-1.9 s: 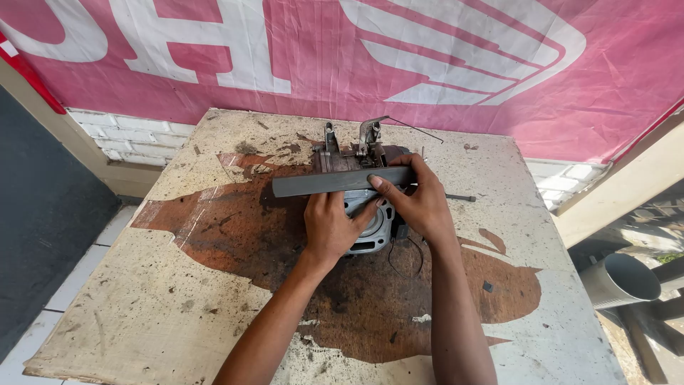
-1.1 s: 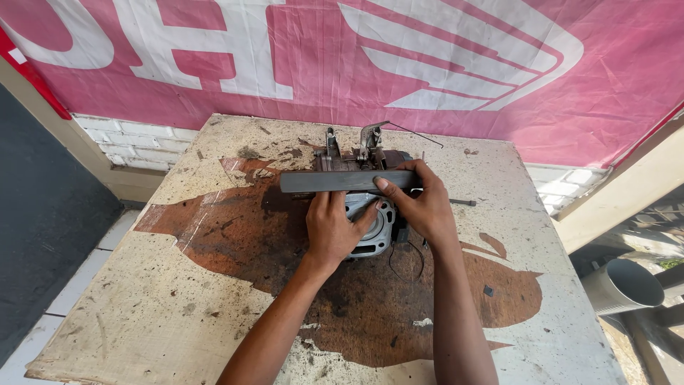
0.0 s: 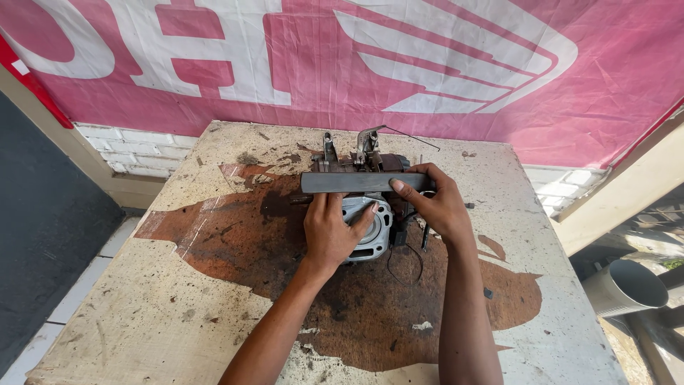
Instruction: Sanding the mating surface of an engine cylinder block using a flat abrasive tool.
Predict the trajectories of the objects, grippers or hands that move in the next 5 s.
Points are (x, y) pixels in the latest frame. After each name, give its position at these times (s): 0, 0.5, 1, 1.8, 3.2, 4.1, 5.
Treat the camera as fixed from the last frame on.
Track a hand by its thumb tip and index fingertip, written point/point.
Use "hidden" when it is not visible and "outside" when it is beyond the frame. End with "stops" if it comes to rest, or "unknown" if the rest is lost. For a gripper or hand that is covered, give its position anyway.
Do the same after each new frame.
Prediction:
flat gray abrasive bar: (367, 183) (360, 182) (343, 184) (352, 184) stops
right hand: (393, 182)/(405, 173) (388, 183)/(400, 172) (369, 188)/(388, 178) (379, 184)/(400, 177) stops

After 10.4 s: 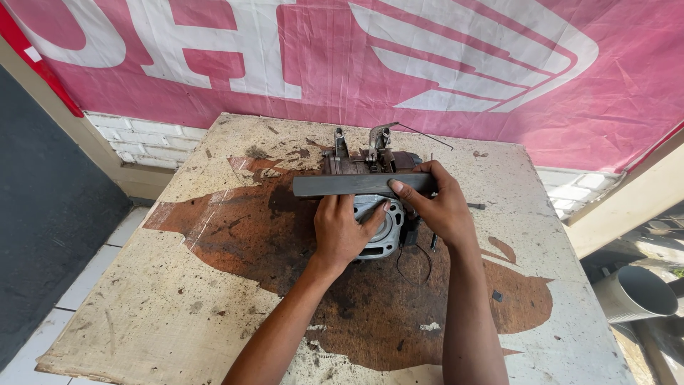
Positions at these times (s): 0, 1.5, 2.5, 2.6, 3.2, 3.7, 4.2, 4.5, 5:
flat gray abrasive bar: (363, 185) (373, 178) (373, 177) (381, 177) (360, 185) (360, 184) (379, 175) (369, 182) (370, 187)
right hand: (392, 184)/(409, 179) (399, 179)/(417, 172) (399, 179)/(421, 171) (411, 178)/(430, 172) (389, 188)/(407, 184) (390, 187)/(404, 184) (412, 177)/(422, 182) (395, 183)/(411, 182) (398, 185)/(413, 184)

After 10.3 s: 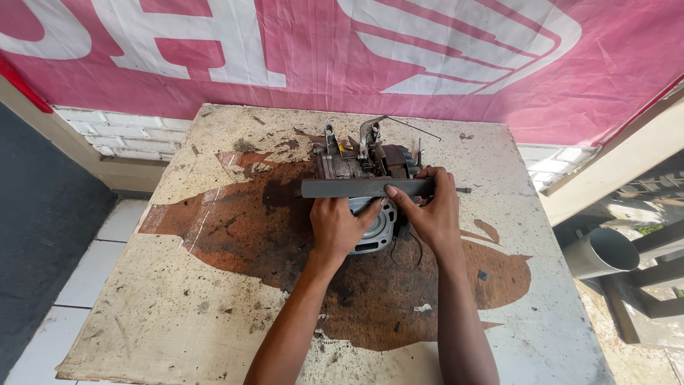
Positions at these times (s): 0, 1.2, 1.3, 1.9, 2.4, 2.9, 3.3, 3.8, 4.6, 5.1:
flat gray abrasive bar: (368, 188) (370, 191) (377, 191) (360, 189) (361, 194) (375, 193) (374, 189) (374, 189) (373, 192) (414, 157)
left hand: (378, 203)/(352, 183) (371, 205)/(350, 178) (372, 205)/(350, 178) (380, 203)/(359, 188) (380, 202)/(367, 189) (382, 204)/(367, 192) (381, 209)/(366, 194) (381, 204)/(355, 174) (379, 206)/(364, 188) (379, 205)/(362, 184)
right hand: (389, 190)/(419, 178) (390, 195)/(413, 182) (396, 195)/(420, 182) (384, 194)/(407, 187) (382, 196)/(406, 183) (394, 194)/(418, 179) (393, 190)/(416, 177) (394, 191)/(414, 177) (391, 195)/(415, 187) (436, 169)/(443, 178)

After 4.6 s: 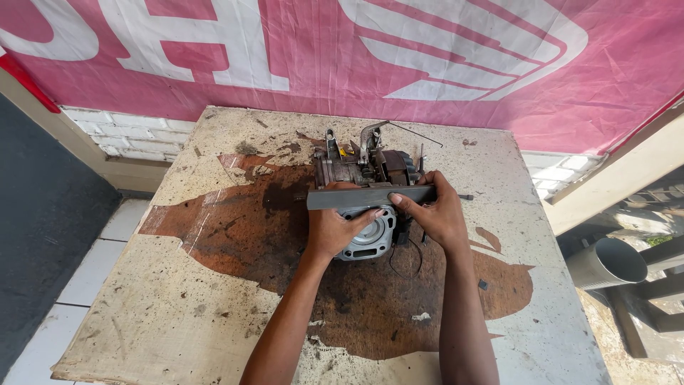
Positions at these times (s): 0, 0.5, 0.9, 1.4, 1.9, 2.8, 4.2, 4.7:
flat gray abrasive bar: (371, 197) (412, 160) (355, 194) (400, 178) (363, 191) (364, 207) (370, 205) (353, 204)
right hand: (389, 200)/(414, 190) (434, 172)/(443, 181) (378, 195)/(403, 184) (425, 181)/(444, 178) (386, 192)/(409, 181) (388, 206)/(408, 191) (393, 206)/(417, 188) (379, 207)/(403, 191)

